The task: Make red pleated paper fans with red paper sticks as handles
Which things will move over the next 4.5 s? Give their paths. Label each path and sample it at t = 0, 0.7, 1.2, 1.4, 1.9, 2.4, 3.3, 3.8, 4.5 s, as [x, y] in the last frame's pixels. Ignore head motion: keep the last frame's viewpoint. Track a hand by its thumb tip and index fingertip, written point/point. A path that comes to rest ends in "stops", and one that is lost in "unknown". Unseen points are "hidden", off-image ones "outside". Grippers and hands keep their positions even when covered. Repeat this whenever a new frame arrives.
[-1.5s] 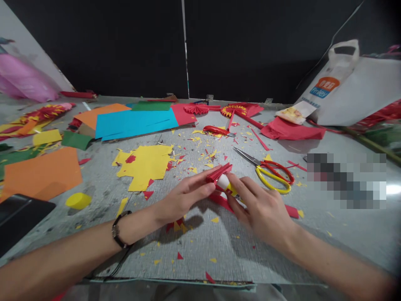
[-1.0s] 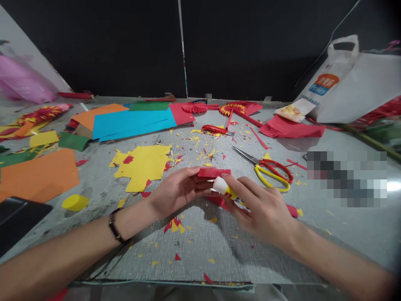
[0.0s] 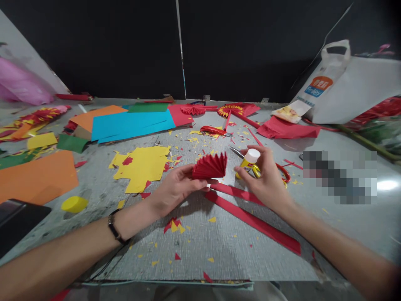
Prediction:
red pleated paper fan: [211, 167] [213, 177] [203, 204] [202, 208] [201, 214] [199, 217] [196, 224] stops
left hand: [211, 183]/[213, 170] [217, 196]/[218, 189] [217, 196]/[212, 197] [216, 197]/[212, 198] [218, 203]/[211, 204] [219, 209]/[210, 197] [216, 197]/[209, 196] [218, 197]/[208, 196] [212, 195]/[204, 196]
right hand: [237, 167]/[247, 150] [225, 192]/[227, 171] [220, 207]/[215, 186] [221, 206]/[215, 188] [221, 205]/[215, 186] [223, 210]/[218, 196] [221, 209]/[212, 194] [219, 216]/[209, 197] [228, 194]/[216, 189]

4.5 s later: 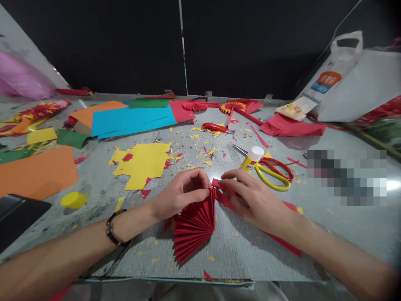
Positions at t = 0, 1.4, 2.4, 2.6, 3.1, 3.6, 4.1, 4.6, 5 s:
red pleated paper fan: [195, 222] [192, 221] [192, 219] [191, 219] [191, 220] [195, 219] [198, 218] [204, 219] [216, 220]
left hand: [214, 193]/[205, 193] [210, 184]/[202, 184] [207, 182]/[201, 182] [208, 183]/[201, 182] [208, 183]/[201, 183] [207, 184]/[203, 177] [205, 184]/[201, 179] [211, 187]/[203, 181] [214, 194]/[199, 188]
right hand: [230, 192]/[218, 187] [223, 222]/[213, 203] [229, 193]/[217, 184] [227, 194]/[214, 186] [230, 189]/[216, 188] [235, 183]/[223, 176] [230, 184]/[231, 184] [234, 183]/[230, 175] [233, 189]/[222, 183]

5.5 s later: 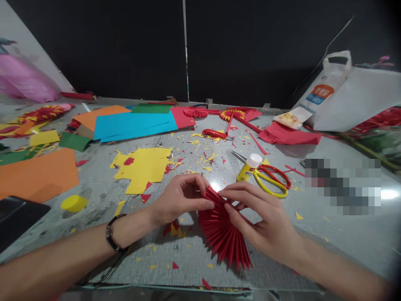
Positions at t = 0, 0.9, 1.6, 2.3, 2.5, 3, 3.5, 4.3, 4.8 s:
red pleated paper fan: [223, 229] [224, 228] [222, 239] [223, 245] [223, 245] [224, 231] [223, 224] stops
red paper stick: [243, 215] [241, 215] [243, 222] [245, 224] [245, 224] [243, 215] [240, 209] [243, 205] [244, 202]
left hand: [216, 207]/[203, 200] [215, 201]/[211, 196] [218, 205]/[212, 202] [219, 209]/[212, 206] [220, 210]/[213, 205] [217, 202]/[210, 197] [215, 197]/[206, 193] [213, 200]/[216, 202] [215, 202]/[218, 208]
right hand: [229, 208]/[218, 199] [225, 211]/[216, 197] [226, 209]/[222, 209] [228, 214]/[222, 214] [228, 210]/[223, 212] [236, 188]/[229, 192] [233, 196]/[230, 186] [230, 203]/[223, 182] [227, 207]/[222, 184]

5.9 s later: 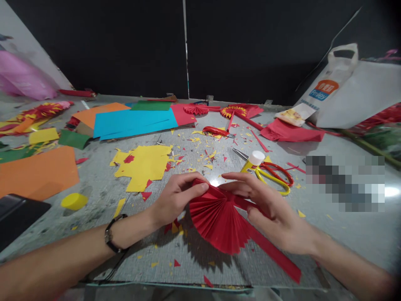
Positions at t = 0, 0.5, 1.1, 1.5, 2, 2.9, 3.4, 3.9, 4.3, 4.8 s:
red pleated paper fan: [219, 218] [212, 217] [210, 206] [212, 199] [212, 197] [215, 201] stops
red paper stick: [244, 203] [244, 205] [245, 203] [246, 200] [246, 202] [239, 205] [239, 205] [238, 207] [239, 205] [236, 202]
left hand: [211, 186]/[211, 194] [210, 186]/[209, 193] [214, 193]/[216, 201] [222, 217]/[221, 204] [220, 202]/[220, 203] [219, 206]/[221, 207] [220, 205]/[221, 208] [221, 209]/[224, 208] [220, 204]/[227, 202] [220, 206]/[228, 203]
right hand: [242, 211]/[223, 180] [234, 215]/[221, 179] [228, 207]/[222, 180] [231, 202]/[225, 178] [228, 203]/[223, 180] [236, 187]/[229, 183] [235, 187]/[226, 190] [233, 189]/[221, 185] [234, 188]/[222, 188] [231, 191]/[221, 195]

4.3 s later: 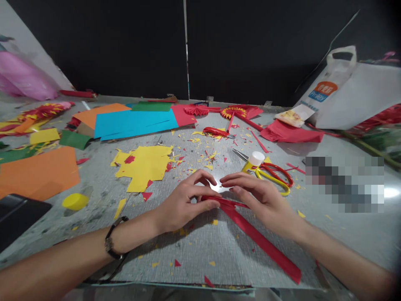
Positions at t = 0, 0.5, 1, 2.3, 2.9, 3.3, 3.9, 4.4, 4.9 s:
right hand: [234, 188]/[223, 188] [231, 191]/[221, 195] [230, 192]/[220, 198] [234, 190]/[231, 192] [234, 191]/[233, 175] stops

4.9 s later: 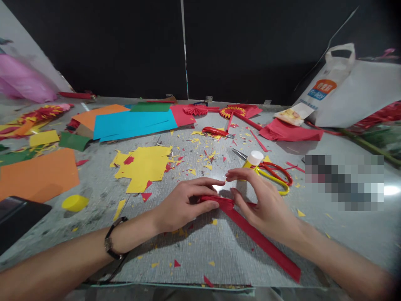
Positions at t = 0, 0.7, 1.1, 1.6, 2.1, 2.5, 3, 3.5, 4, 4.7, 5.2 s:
red pleated paper fan: [214, 201] [212, 197] [211, 193] [210, 197] [210, 202] [212, 200] [209, 203] [206, 187] [208, 184] [219, 179] [221, 172]
red paper stick: [236, 203] [246, 203] [243, 199] [243, 202] [238, 204] [238, 202] [231, 204] [244, 199] [243, 195] [244, 194] [241, 208]
left hand: [220, 205]/[227, 203] [218, 201]/[221, 197] [217, 202]/[217, 187] [217, 205]/[216, 198] [216, 206]/[214, 210] [214, 203]/[216, 208] [219, 211]/[223, 208] [216, 190]/[206, 201] [219, 197]/[213, 180] [216, 186]/[212, 186] [212, 179]/[206, 187]
right hand: [237, 191]/[229, 176] [230, 197]/[231, 191] [229, 199]/[224, 184] [232, 200]/[221, 182] [232, 204]/[219, 184] [228, 202]/[221, 193] [235, 205]/[223, 203] [232, 196]/[234, 190] [238, 191]/[239, 194] [239, 191]/[242, 195] [242, 187]/[242, 188]

